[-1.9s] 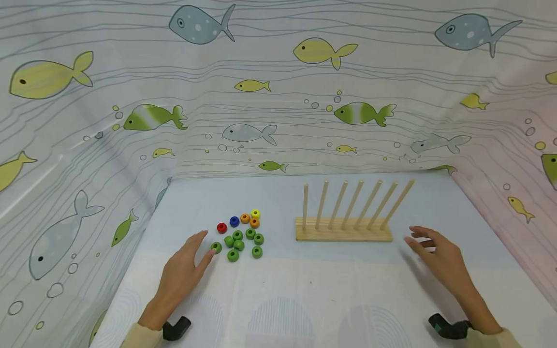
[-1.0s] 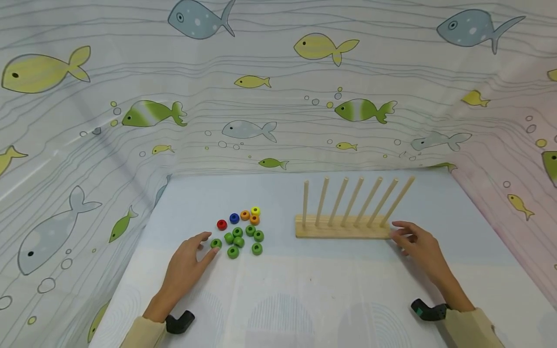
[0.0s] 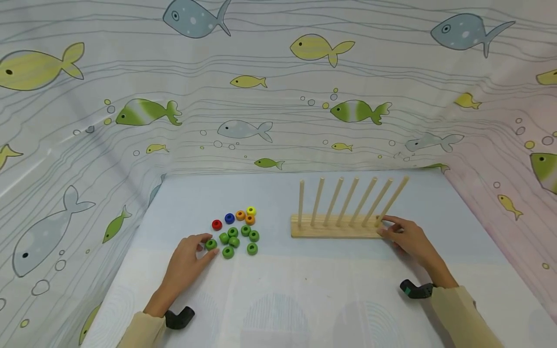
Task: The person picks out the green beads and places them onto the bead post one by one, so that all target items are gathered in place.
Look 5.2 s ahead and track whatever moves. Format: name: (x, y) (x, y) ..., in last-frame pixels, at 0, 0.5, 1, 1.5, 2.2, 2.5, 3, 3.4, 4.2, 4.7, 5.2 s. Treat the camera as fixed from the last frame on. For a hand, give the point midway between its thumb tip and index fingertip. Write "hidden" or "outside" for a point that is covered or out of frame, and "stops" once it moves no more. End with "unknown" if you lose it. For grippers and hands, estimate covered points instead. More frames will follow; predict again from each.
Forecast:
green bead: (211, 245) (211, 246) (208, 241) (209, 233) (219, 224) (223, 221) (237, 212) (244, 207) (261, 191) (268, 182) (278, 171)
left hand: (208, 246) (207, 246) (204, 240) (206, 233) (215, 224) (220, 221) (232, 214) (240, 209) (257, 192) (264, 183) (274, 173)

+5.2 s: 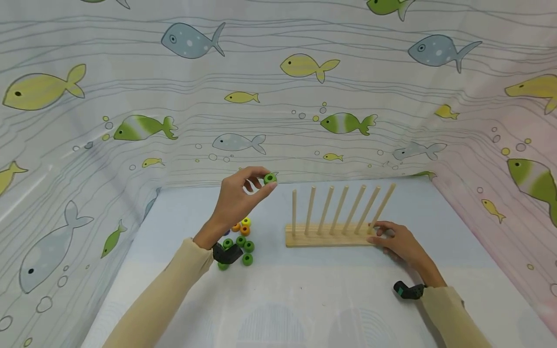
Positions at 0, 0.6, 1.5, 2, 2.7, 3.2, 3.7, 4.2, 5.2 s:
green bead: (271, 179) (286, 168) (322, 169) (348, 171) (377, 171) (391, 173) (394, 179) (393, 184) (368, 230)
left hand: (267, 181) (283, 169) (320, 171) (346, 173) (377, 173) (392, 175) (395, 181) (393, 185) (368, 194)

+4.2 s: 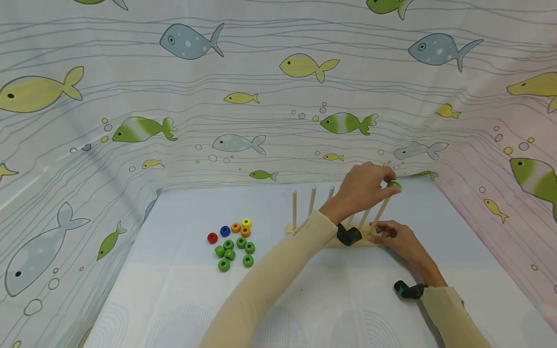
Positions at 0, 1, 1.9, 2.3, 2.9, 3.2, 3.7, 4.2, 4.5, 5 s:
green bead: (394, 185) (370, 231) stops
left hand: (394, 186) (368, 195) (292, 224) (270, 237) (231, 253) (226, 258) (221, 266) (219, 268) (219, 268) (217, 261)

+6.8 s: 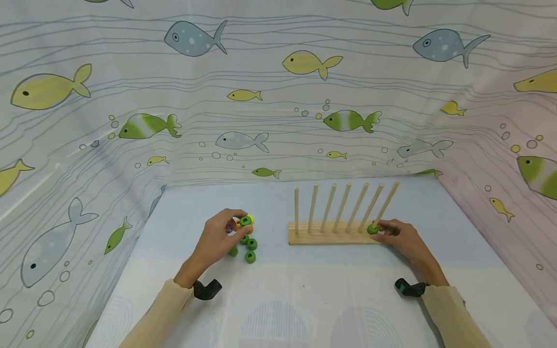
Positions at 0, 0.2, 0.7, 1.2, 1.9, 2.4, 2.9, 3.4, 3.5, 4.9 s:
green bead: (245, 221) (249, 218) (259, 208) (269, 199) (278, 187) (286, 177) (298, 169) (315, 169) (320, 169) (378, 171)
left hand: (243, 224) (247, 221) (256, 211) (266, 202) (276, 189) (284, 179) (296, 172) (314, 171) (319, 171) (379, 174)

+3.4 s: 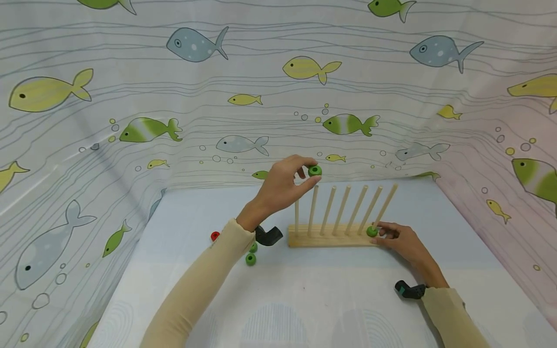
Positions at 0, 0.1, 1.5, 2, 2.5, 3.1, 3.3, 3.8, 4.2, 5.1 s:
green bead: (315, 171) (319, 171) (377, 173) (389, 176) (395, 179) (399, 184) (374, 225) stops
left hand: (314, 173) (319, 173) (378, 176) (390, 178) (396, 179) (398, 185) (398, 183) (383, 177) (367, 176) (323, 183)

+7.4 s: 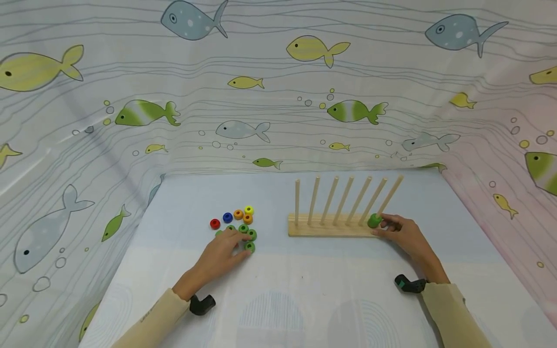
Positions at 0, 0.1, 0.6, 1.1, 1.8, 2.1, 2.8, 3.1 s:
green bead: (250, 247) (250, 247) (250, 247) (248, 246) (246, 233) (246, 228) (256, 211) (258, 209)
left hand: (245, 248) (245, 249) (246, 249) (244, 249) (243, 235) (245, 229) (253, 214) (254, 211)

